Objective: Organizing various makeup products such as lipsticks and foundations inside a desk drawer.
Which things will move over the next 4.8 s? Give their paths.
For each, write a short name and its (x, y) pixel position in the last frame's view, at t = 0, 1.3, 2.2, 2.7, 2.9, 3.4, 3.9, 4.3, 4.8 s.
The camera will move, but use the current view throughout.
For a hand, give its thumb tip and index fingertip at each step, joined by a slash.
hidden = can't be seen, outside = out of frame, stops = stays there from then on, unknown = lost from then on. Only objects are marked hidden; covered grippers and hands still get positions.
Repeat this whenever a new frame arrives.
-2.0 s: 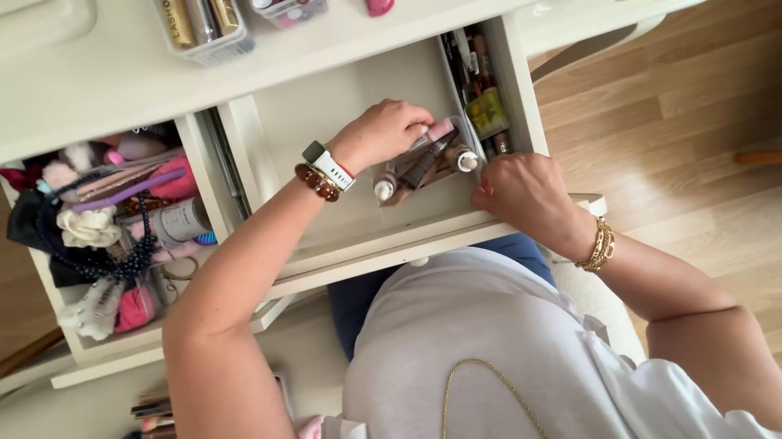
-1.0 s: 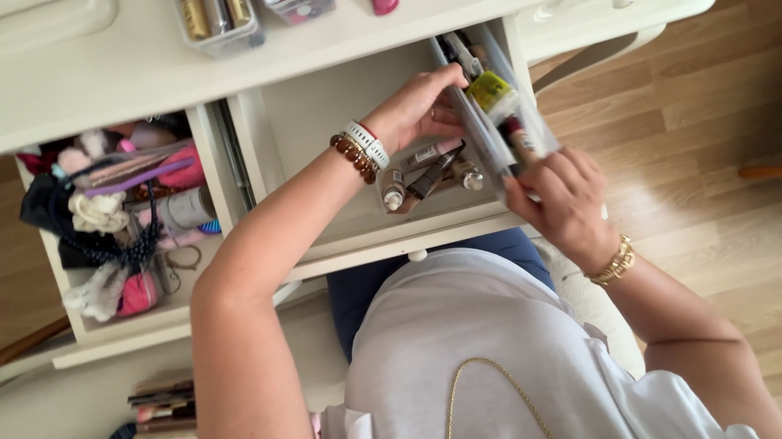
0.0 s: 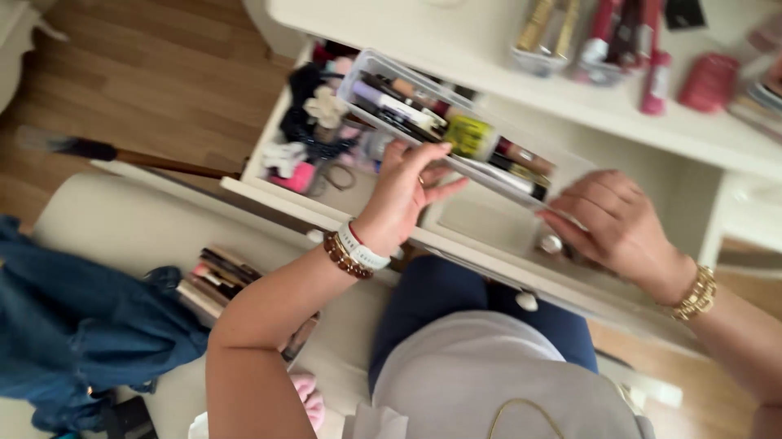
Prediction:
long clear tray of cosmetics: (458, 137) (395, 16) stops
left hand: (440, 149)/(435, 141) (420, 46)/(409, 70) (507, 208)/(525, 212) (538, 215)/(544, 222) (533, 211)/(541, 221) (536, 213)/(541, 219) (532, 230)/(548, 232) (537, 242)/(555, 239) (536, 246)/(549, 239)
right hand: (546, 217)/(553, 206) (450, 53)/(440, 5) (608, 232)/(594, 223) (607, 240)/(592, 234) (628, 238)/(611, 237) (639, 290)/(627, 266) (625, 289)/(621, 278) (628, 280)/(629, 269) (626, 275)/(628, 258)

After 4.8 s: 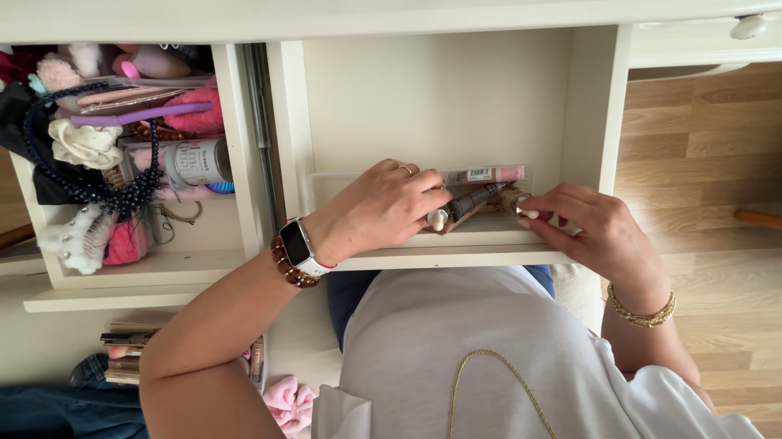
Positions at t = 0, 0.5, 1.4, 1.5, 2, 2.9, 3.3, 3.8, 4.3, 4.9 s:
foundation dropper bottle: (437, 217) (435, 197) (438, 209) stops
clear bin of mascaras: outside outside outside outside outside outside outside outside outside (267, 39)
left hand: (424, 218)/(435, 205) (428, 203)/(430, 190) (442, 229)/(432, 202) (443, 230)/(447, 191) (445, 233)/(462, 182) (441, 236)/(425, 179) (440, 238)/(421, 185) (445, 236)/(406, 165) outside (291, 92)/outside
right hand: (525, 222)/(522, 205) (532, 214)/(532, 198) (524, 226)/(527, 205) (523, 227)/(524, 197) (519, 228)/(517, 201) (560, 216)/(594, 167) (632, 181)/(626, 168) (501, 110)/(497, 87) (340, 97)/(307, 1) (401, 145)/(374, 117)

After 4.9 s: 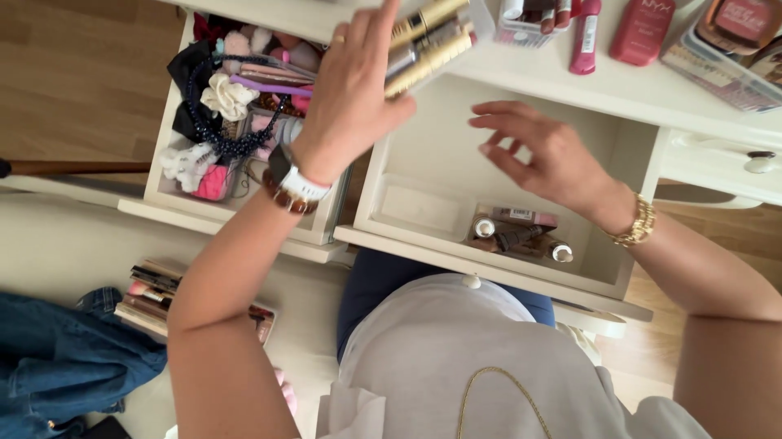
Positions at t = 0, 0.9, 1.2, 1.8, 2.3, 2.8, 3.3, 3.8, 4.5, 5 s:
clear bin of mascaras: (422, 49) (458, 159) (451, 156) (443, 165) (434, 157) stops
gold mascara tube: (422, 21) (467, 149) (462, 149) (452, 162) (442, 155) (499, 120) (494, 146) (455, 167) (426, 153) (426, 153)
silver and lilac makeup tube: (418, 46) hidden hidden hidden hidden hidden (433, 151) (425, 167) hidden hidden
small clear makeup compact: hidden hidden hidden hidden hidden hidden hidden hidden (426, 177) (396, 183)
left hand: (410, 95)/(395, 0) (429, 172)/(462, 128) (421, 169)/(452, 127) (418, 172)/(441, 135) (404, 150)/(407, 150) (431, 173)/(412, 158) (425, 144)/(416, 139) (427, 172)/(421, 162) (416, 196)/(413, 186) (380, 192)/(376, 182)
right hand: (486, 151)/(473, 124) (517, 162)/(504, 139) (516, 159)/(497, 137) (502, 169)/(486, 151) (456, 163)/(460, 148) (507, 122)/(512, 113) (497, 139)/(501, 126) (461, 171)/(457, 155) (432, 186)/(417, 173) (416, 189)/(404, 170)

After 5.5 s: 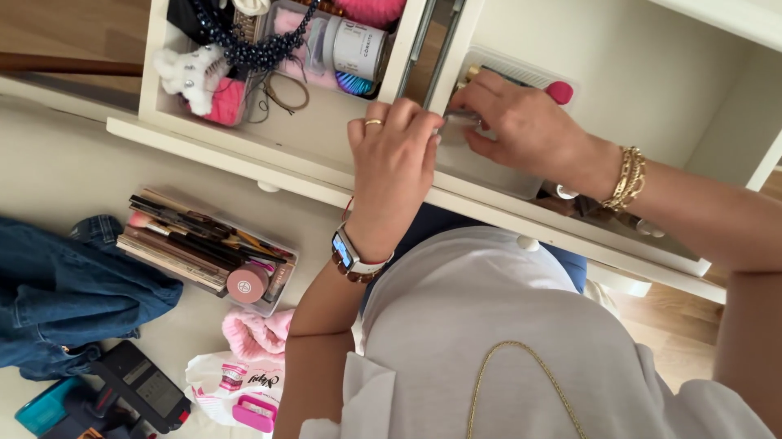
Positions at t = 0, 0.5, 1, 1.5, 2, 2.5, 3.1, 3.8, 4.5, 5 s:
small clear makeup compact: (457, 121) (464, 122) (498, 116) hidden hidden hidden hidden hidden hidden hidden
rounded powder compact with printed label: hidden hidden hidden hidden hidden hidden outside outside (491, 122) (488, 127)
left hand: (436, 137)/(438, 125) (443, 133)/(452, 110) (486, 132)/(483, 84) (458, 122)/(463, 119) (472, 117)/(473, 114) (467, 119)/(470, 110) outside (548, 90)/(535, 82) (466, 130)/(465, 132) (466, 117)/(469, 108)
right hand: (468, 136)/(457, 108) (474, 142)/(464, 109) (525, 130)/(521, 107) (529, 130)/(522, 99) (528, 129)/(523, 104) (624, 99)/(635, 56) outside outside (505, 121)/(506, 99) (494, 117)/(497, 103)

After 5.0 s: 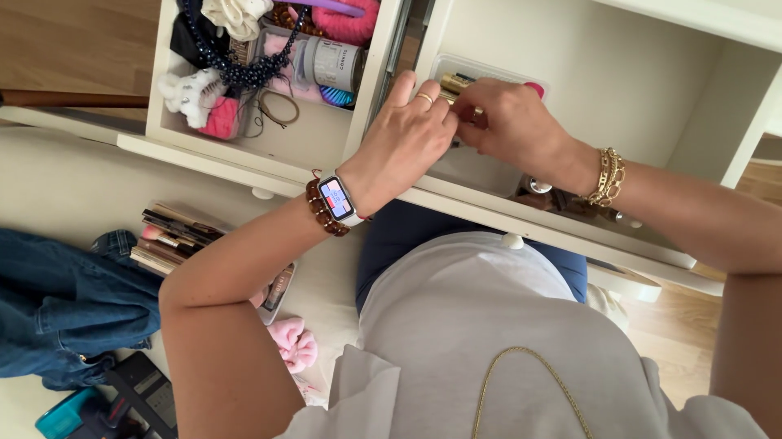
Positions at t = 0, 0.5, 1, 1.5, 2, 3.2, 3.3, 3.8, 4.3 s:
dark rectangular makeup palette: hidden hidden hidden outside outside (510, 135) hidden hidden hidden
left hand: (434, 129)/(436, 120) (439, 126)/(446, 106) (644, 116)/(689, 88) (725, 125)/outside (743, 118)/outside (496, 139)/(506, 112) (525, 151)/(544, 103) (706, 165)/outside (753, 141)/outside
right hand: (461, 128)/(463, 114) (507, 125)/(500, 103) outside outside outside (543, 135)/(551, 101) (587, 120)/(601, 83) outside outside

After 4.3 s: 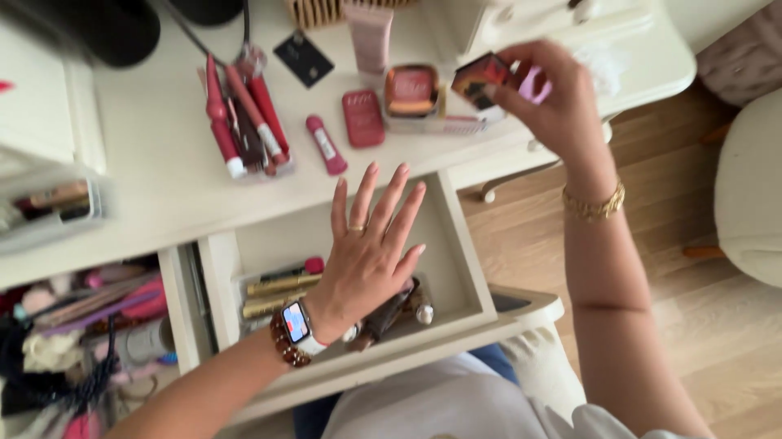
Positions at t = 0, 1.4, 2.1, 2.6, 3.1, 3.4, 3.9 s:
orange and black eyeshadow palette: (481, 80) (320, 321) (319, 325) (319, 328) (319, 328) (319, 328) hidden
pink and rose-gold blush compact: (412, 90) (412, 90) (412, 90) (412, 88) (425, 134) (326, 290) (313, 328)
left hand: (423, 249)/(419, 184) (293, 323)/(291, 310) (387, 241)/(375, 208) (390, 204)/(381, 167) (312, 265)/(304, 243) (292, 338)/(279, 301) (308, 307)/(301, 294)
right hand: (490, 91)/(500, 65) (326, 320)/(321, 305) (417, 196)/(416, 176) (415, 93)/(429, 49) (420, 146)/(434, 121) (330, 303)/(320, 284) (307, 343)/(304, 331)

